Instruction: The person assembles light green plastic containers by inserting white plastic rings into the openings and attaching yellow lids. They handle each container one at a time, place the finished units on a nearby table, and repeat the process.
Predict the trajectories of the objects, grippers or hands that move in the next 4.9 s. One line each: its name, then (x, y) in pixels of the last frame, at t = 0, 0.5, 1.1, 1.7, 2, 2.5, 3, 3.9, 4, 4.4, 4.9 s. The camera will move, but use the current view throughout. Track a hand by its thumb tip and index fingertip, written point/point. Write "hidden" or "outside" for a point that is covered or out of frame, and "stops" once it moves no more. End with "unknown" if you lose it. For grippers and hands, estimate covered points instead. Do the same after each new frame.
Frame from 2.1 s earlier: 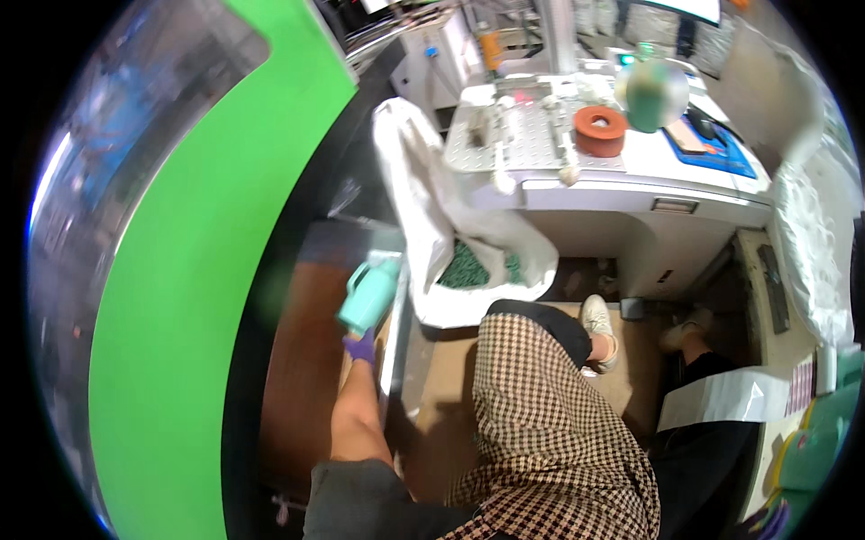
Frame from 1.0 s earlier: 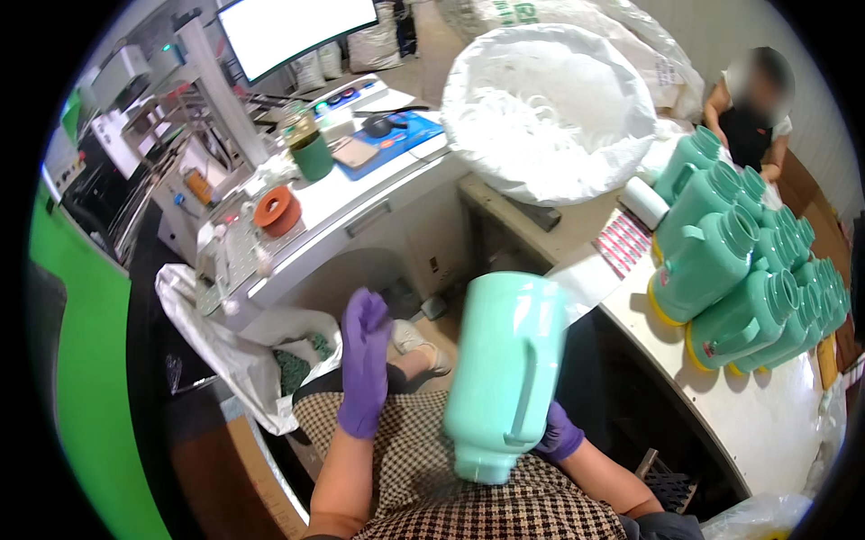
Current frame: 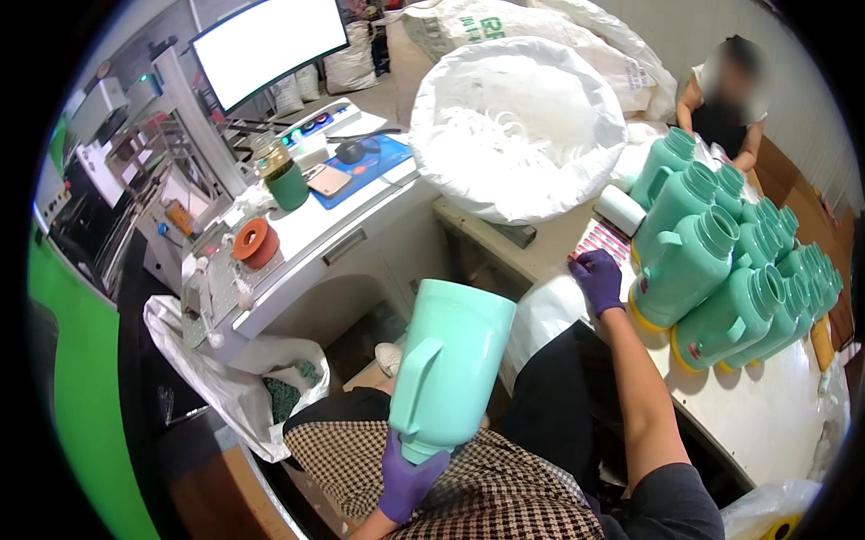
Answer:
light green plastic jug with handle: (450, 367) (443, 373) (334, 340) (200, 264) (199, 256) stops
left hand: (446, 452)/(410, 415) (448, 456)/(386, 413) (375, 439)/(348, 408) (207, 285)/(225, 275) (196, 283)/(221, 267) (191, 280)/(220, 261) (265, 329)/(293, 319) (324, 347)/(347, 325) (337, 354)/(353, 332) (384, 400)/(380, 390) (430, 418)/(421, 414)
right hand: (573, 264)/(578, 265) (500, 329)/(503, 334) (578, 305)/(589, 290) (507, 385)/(504, 375) (499, 389)/(491, 377) (495, 395)/(488, 388) (492, 401)/(490, 392) (490, 410)/(491, 403) stops

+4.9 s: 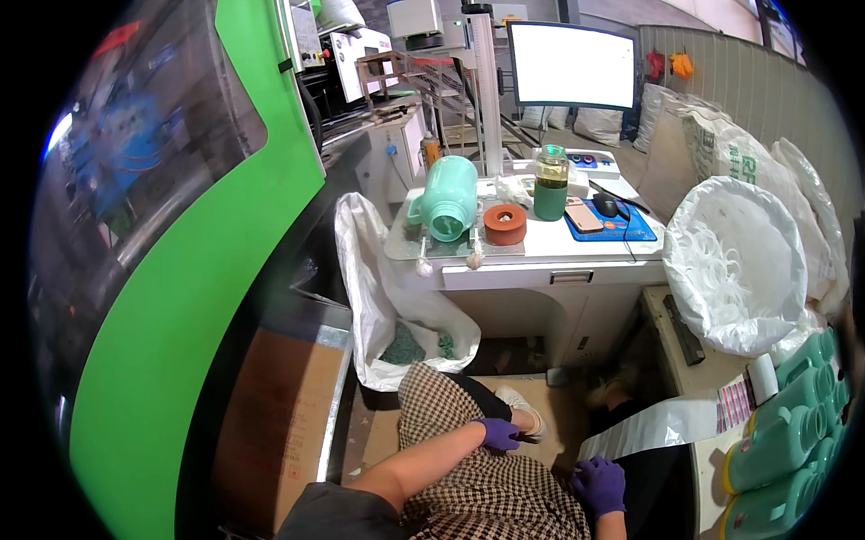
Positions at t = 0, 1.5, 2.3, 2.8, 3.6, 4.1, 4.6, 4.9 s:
left hand: (517, 449)/(510, 442) (514, 450)/(509, 440) (515, 449)/(508, 440) (515, 450)/(507, 441) (514, 451)/(510, 441) (514, 452)/(512, 440) (514, 452)/(511, 441) (540, 451)/(542, 435)

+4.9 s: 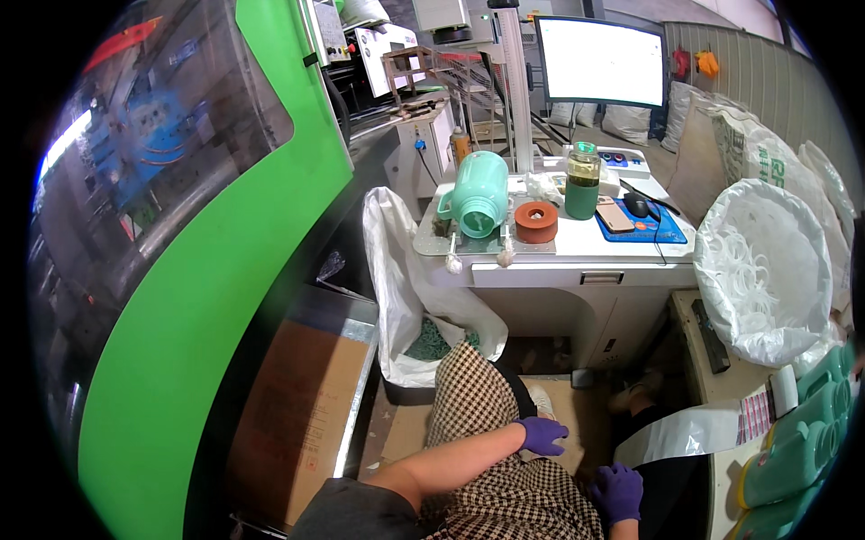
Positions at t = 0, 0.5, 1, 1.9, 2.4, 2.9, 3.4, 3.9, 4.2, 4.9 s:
light green plastic jug with handle: (480, 193) (480, 193) (480, 193) (535, 452) (588, 466) (470, 437) (455, 414) (454, 421) (460, 413) (475, 422)
left hand: (560, 454)/(563, 437) (606, 439)/(614, 415) (510, 331)/(493, 299) (501, 455)/(531, 379) (571, 504)/(592, 402) (511, 480)/(511, 428) (519, 484)/(550, 443) (526, 482)/(547, 446) (478, 441)/(469, 395) (488, 450)/(464, 436)
right hand: (592, 484)/(600, 478) (592, 485)/(601, 478) (592, 486)/(599, 472) (618, 470)/(640, 430) (622, 510)/(650, 456) (495, 487)/(493, 457) (520, 479)/(514, 482) (531, 476)/(542, 468) (748, 461)/(763, 457) (666, 361)/(674, 338)

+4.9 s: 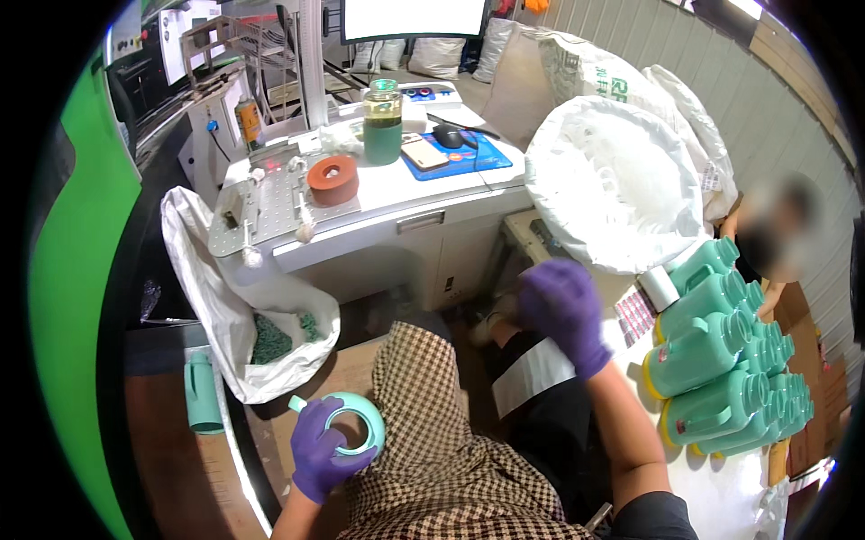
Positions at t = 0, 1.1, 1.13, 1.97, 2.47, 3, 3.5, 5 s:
light green plastic jug with handle: (345, 425) (360, 416) (362, 416) (339, 420) (327, 428) (435, 239) (530, 385) (555, 413)
white plastic ring: hidden (440, 423) (434, 436) (394, 428) hidden hidden hidden hidden
left hand: (373, 447)/(343, 444) (406, 430)/(368, 372) (407, 430)/(368, 371) (413, 437)/(393, 380) (413, 442)/(409, 395) (380, 355)/(335, 293) (426, 388)/(432, 349) (384, 383)/(397, 375)
right hand: (528, 299)/(532, 275) (428, 427)/(458, 423) (426, 443)/(452, 437) (415, 435)/(398, 429) (423, 457)/(395, 438) (575, 517)/(579, 501) outside (624, 426)/(591, 376)

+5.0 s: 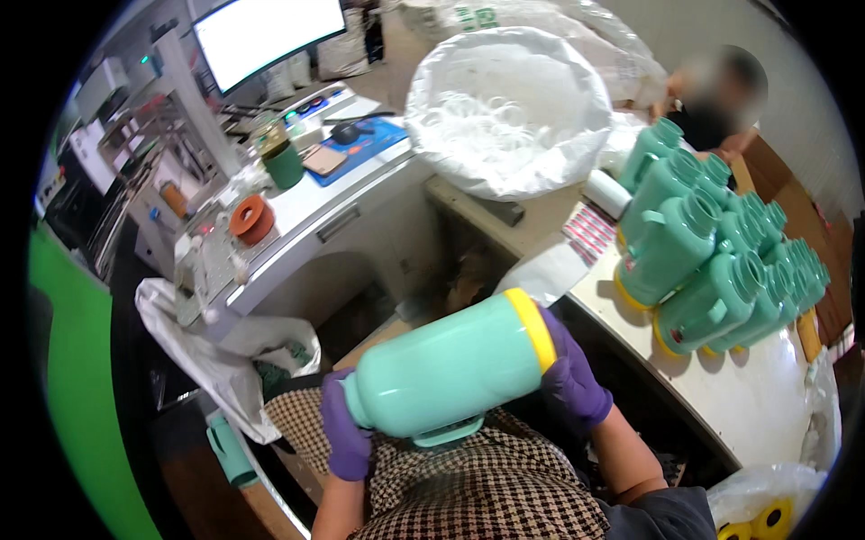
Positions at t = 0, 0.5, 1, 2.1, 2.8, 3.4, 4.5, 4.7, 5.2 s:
light green plastic jug with handle: (443, 374) (566, 417) (750, 374) hidden hidden (747, 373) stops
light green plastic jug with handle: (231, 451) (231, 451) (231, 451) (231, 451) (226, 463) (347, 424) (302, 432) (301, 443) (312, 436)
yellow plastic lid: (532, 329) (591, 419) (694, 377) hidden hidden hidden hidden hidden hidden
left hand: (341, 387)/(353, 375) (398, 388)/(401, 354) (522, 397)/(537, 343) (277, 454)/(277, 446) (232, 463)/(235, 463) (336, 442)/(314, 430) (396, 450)/(375, 400) (403, 456)/(383, 419) (413, 445)/(414, 421)
right hand: (578, 358)/(530, 313) (633, 366)/(642, 318) (721, 396)/(765, 415) (500, 402)/(482, 393) (490, 407)/(461, 392) (396, 465)/(376, 422) (412, 448)/(394, 443) (408, 445)/(399, 441) (419, 455)/(415, 451)

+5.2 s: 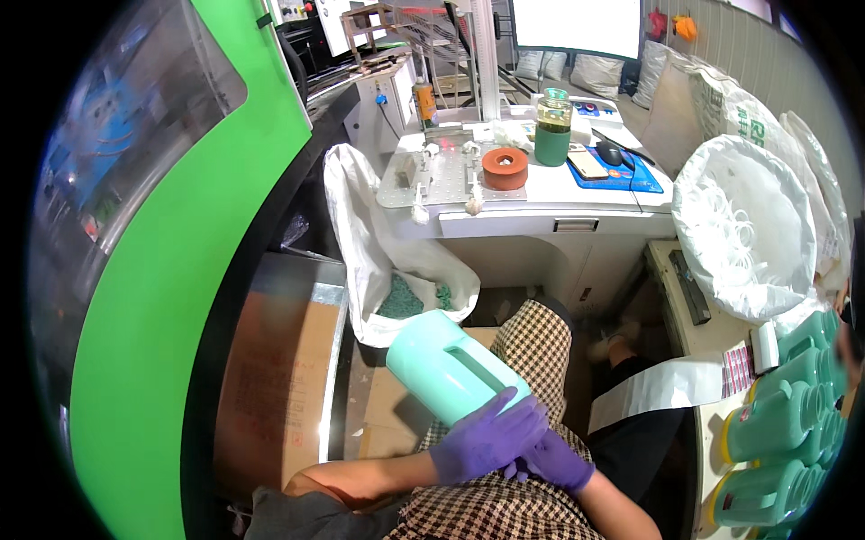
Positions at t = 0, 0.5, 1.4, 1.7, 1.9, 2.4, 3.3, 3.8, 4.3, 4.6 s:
light green plastic jug with handle: (454, 373) (450, 372) (463, 378) (470, 375) (466, 373) (479, 373) (457, 348) (482, 352) (542, 348) (576, 402)
white plastic ring: hidden hidden hidden hidden (744, 234) (552, 378) hidden hidden hidden hidden
left hand: (520, 438)/(540, 420) (524, 432)/(541, 416) (474, 412)/(450, 404) (480, 409)/(460, 395) (476, 408)/(458, 390) (484, 404)/(470, 360) (506, 405)/(519, 347) (506, 396)/(510, 360) (482, 433)/(516, 452) (497, 457)/(526, 476)
right hand: (509, 448)/(505, 443) (524, 451)/(532, 445) (646, 300)/(654, 281) (738, 251)/(730, 240) (747, 240)/(746, 227) (546, 404)/(552, 395) (502, 402)/(495, 385) (502, 425)/(490, 394) (661, 388)/(667, 377) (717, 381)/(723, 380)

